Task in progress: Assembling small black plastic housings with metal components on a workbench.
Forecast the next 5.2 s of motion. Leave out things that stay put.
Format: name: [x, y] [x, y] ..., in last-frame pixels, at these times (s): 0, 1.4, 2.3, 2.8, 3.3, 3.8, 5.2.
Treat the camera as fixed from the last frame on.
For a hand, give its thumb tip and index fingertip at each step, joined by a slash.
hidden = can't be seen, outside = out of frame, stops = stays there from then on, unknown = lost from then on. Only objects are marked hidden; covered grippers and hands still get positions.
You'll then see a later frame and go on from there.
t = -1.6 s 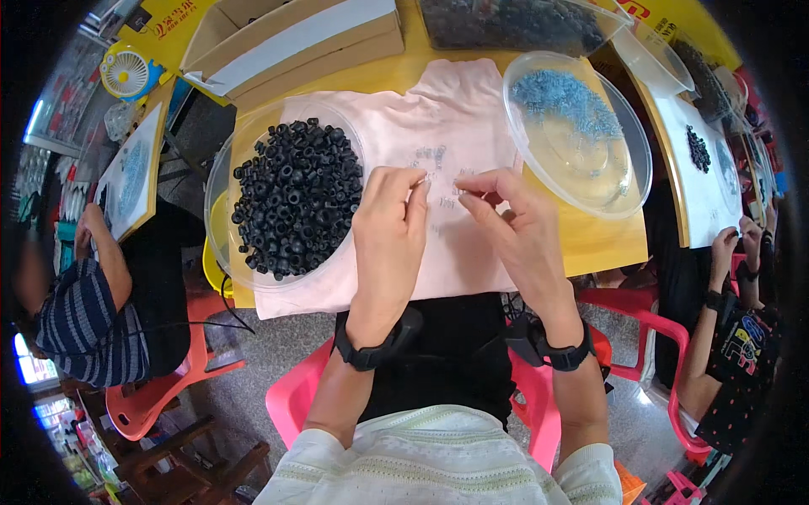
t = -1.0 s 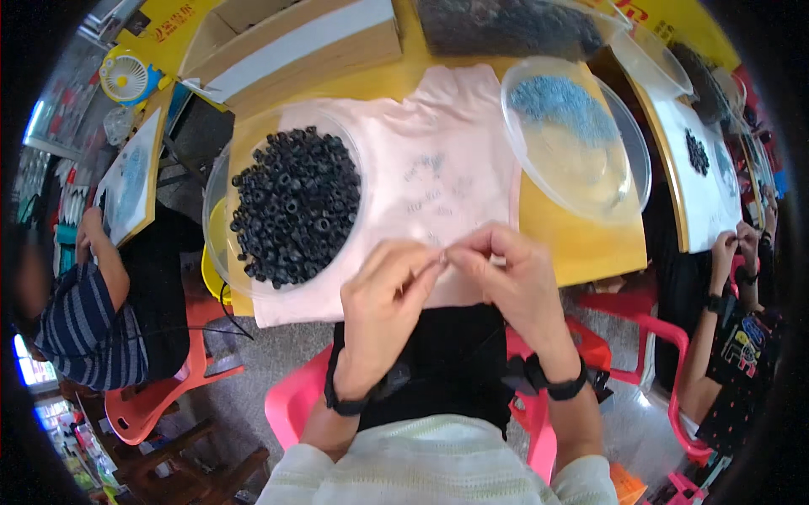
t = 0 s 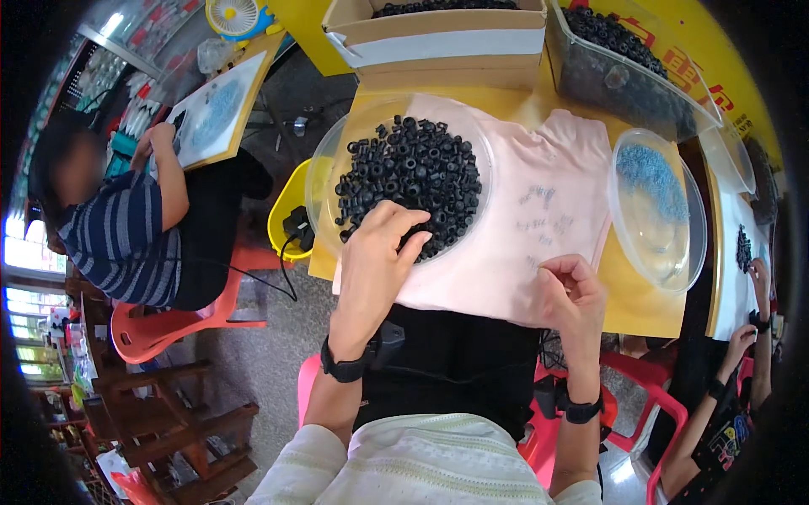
small metal spring: [540, 266] [507, 342] [486, 310] [480, 307] [473, 310] [478, 315] hidden
round black plastic housing: hidden [497, 338] [482, 310] [477, 307] [469, 311] [473, 314] [518, 292]
small black plastic plunger: hidden hidden hidden hidden [513, 269] [516, 264] [530, 286]
left hand: [424, 239]/[421, 218] [487, 347]/[502, 317] [469, 307]/[481, 298] [466, 308]/[476, 298] [458, 312]/[469, 302] [463, 315]/[472, 304] [513, 302]/[514, 281]
right hand: [544, 272]/[545, 269] [516, 354]/[526, 345] [482, 224]/[486, 217] [470, 206]/[474, 201] [524, 286]/[525, 275] [529, 274]/[525, 260] [533, 294]/[535, 279]

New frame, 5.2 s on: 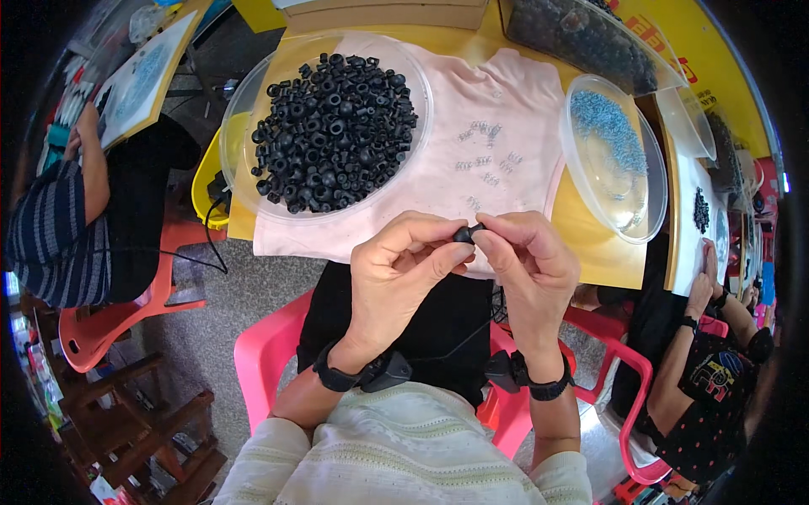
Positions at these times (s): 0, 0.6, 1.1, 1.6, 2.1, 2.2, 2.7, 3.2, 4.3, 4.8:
round black plastic housing: [464, 236] [460, 236] [458, 242] [465, 250] [476, 239] [475, 242] [474, 251] [469, 242] [463, 225] [463, 234]
left hand: [458, 249]/[458, 225] [450, 247]/[458, 224] [444, 246]/[456, 230] [444, 251]/[454, 244] [453, 236]/[472, 232] [449, 238]/[468, 234] [452, 249]/[464, 244] [460, 257]/[468, 232] [459, 236]/[465, 216] [453, 245]/[458, 230]
right hand: [482, 237]/[483, 221] [485, 239]/[487, 220] [474, 243]/[474, 222] [466, 265]/[477, 231] [480, 254]/[496, 223] [480, 256]/[497, 223] [477, 266]/[489, 236] [485, 247]/[495, 231] [477, 248]/[483, 214] [465, 257]/[476, 212]

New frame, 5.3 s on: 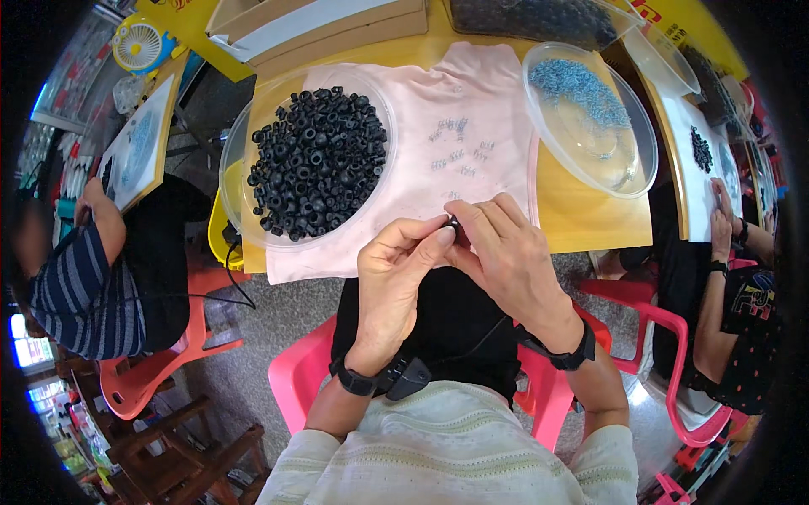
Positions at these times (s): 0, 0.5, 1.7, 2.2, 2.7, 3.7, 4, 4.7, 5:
round black plastic housing: [451, 227] [457, 230] [522, 118] hidden hidden hidden hidden hidden hidden
small black plastic plunger: [455, 221] [462, 220] [528, 121] hidden hidden hidden hidden hidden hidden
small metal spring: [451, 196] [451, 196] [451, 196] [451, 196] [460, 193] [480, 215] [472, 224] [454, 224] [447, 224]
round black plastic housing: hidden hidden hidden hidden hidden [412, 222] [437, 231] [437, 211] [441, 218]
left hand: [443, 236]/[446, 223] [440, 233]/[455, 225] [379, 223]/[401, 216] [330, 186]/[328, 169] [348, 187]/[340, 168] [405, 235]/[419, 206] [416, 235]/[439, 215] [419, 217]/[440, 210] [425, 219]/[441, 217]
right hand: [450, 248]/[458, 213] [460, 243]/[466, 207] [504, 132]/[527, 108] outside [469, 206]/[474, 195] [483, 225]/[478, 213] [476, 233]/[479, 217] [455, 232]/[447, 200] [451, 237]/[439, 197]

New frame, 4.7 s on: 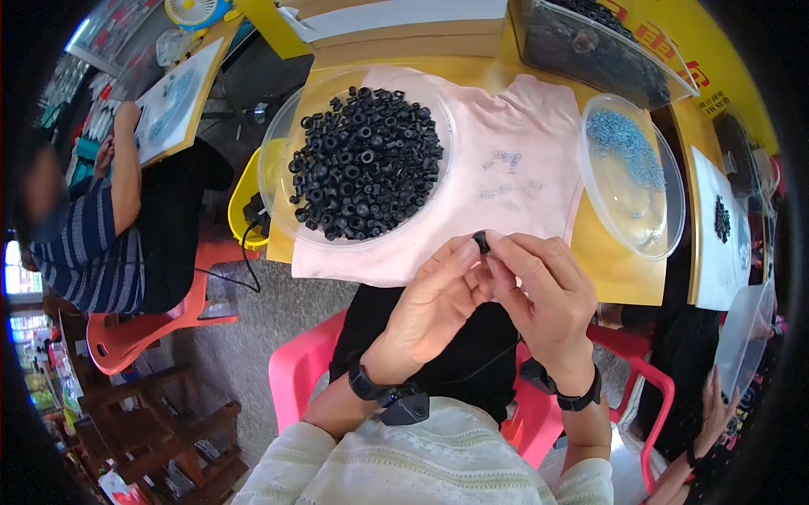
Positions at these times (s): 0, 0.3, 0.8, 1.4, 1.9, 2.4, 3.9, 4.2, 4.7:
small metal spring: [499, 260] [490, 258] [478, 254] [475, 255] [460, 249] [443, 259] hidden hidden [504, 263]
round black plastic housing: [482, 242] [483, 249] [478, 258] [474, 259] [457, 250] [437, 257] [500, 266] [500, 271] [497, 264]
small black plastic plunger: hidden hidden hidden [439, 162] [506, 234] hidden [515, 262] [513, 261] [521, 255]
left hand: [464, 244]/[485, 241] [468, 247]/[483, 247] [460, 254]/[474, 254] [459, 256]/[474, 255] [441, 248]/[458, 243] [427, 255]/[439, 245] [493, 279]/[498, 249] stops
right hand: [495, 266]/[498, 236] [489, 269]/[489, 231] [455, 158]/[453, 153] [448, 172]/[451, 158] [517, 243]/[519, 229] [497, 261]/[499, 247] [520, 270]/[522, 254] [515, 270]/[516, 254] [529, 262]/[529, 242]

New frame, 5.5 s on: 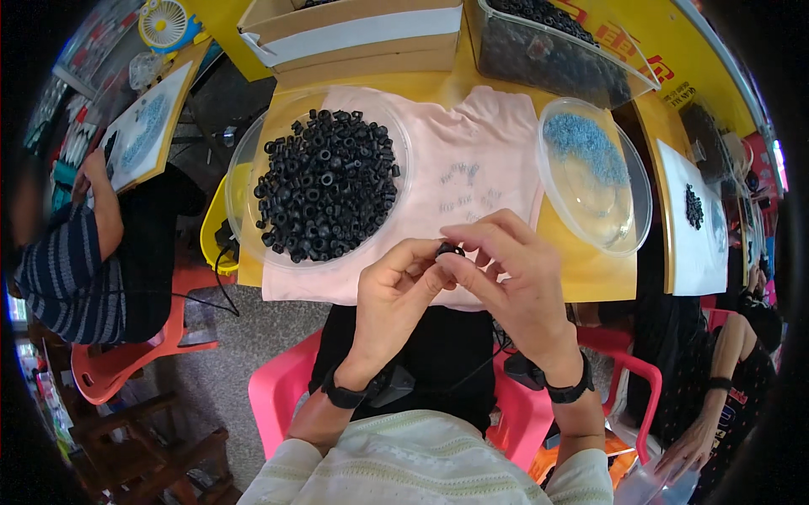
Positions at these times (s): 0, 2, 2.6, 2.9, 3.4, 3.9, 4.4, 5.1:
round black plastic housing: [447, 252] hidden hidden hidden hidden [470, 258] [456, 247] [449, 259]
left hand: [445, 266]/[450, 246] [424, 253]/[432, 231] [462, 217]/[460, 205] [420, 256]/[417, 239] [416, 283]/[424, 265] [465, 271]/[468, 261] [446, 256]/[455, 236] [442, 266]/[449, 250]
right hand: [456, 261]/[455, 237] [430, 222]/[438, 225] [471, 213]/[472, 216] [427, 248]/[438, 245] [430, 284]/[429, 264] [477, 260]/[475, 246] [473, 248]/[465, 229] [469, 258]/[465, 239]

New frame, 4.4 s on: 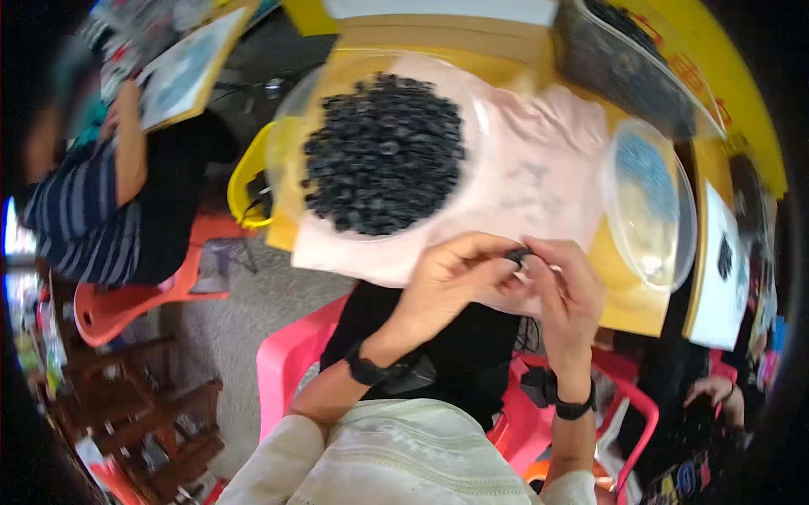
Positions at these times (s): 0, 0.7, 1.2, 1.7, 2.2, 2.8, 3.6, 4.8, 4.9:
round black plastic housing: [513, 258] [505, 268] [506, 262] [513, 268] [513, 268] [509, 273] [486, 297] hidden hidden
small black plastic plunger: [523, 251] [519, 264] [516, 256] [519, 262] [517, 262] [513, 265] hidden hidden hidden
left hand: [502, 264]/[514, 245] [496, 273]/[506, 258] [494, 268]/[502, 260] [495, 269]/[510, 262] [500, 263]/[514, 257] [496, 268]/[508, 264] [479, 300]/[493, 293] [410, 188]/[418, 164] [412, 188]/[419, 166]
right hand: [530, 262]/[528, 242] [525, 272]/[526, 253] [520, 272]/[526, 244] [512, 282]/[531, 250] [512, 282]/[529, 257] [498, 292]/[520, 255] [477, 311]/[491, 278] [663, 79]/[668, 61] [624, 147]/[625, 127]

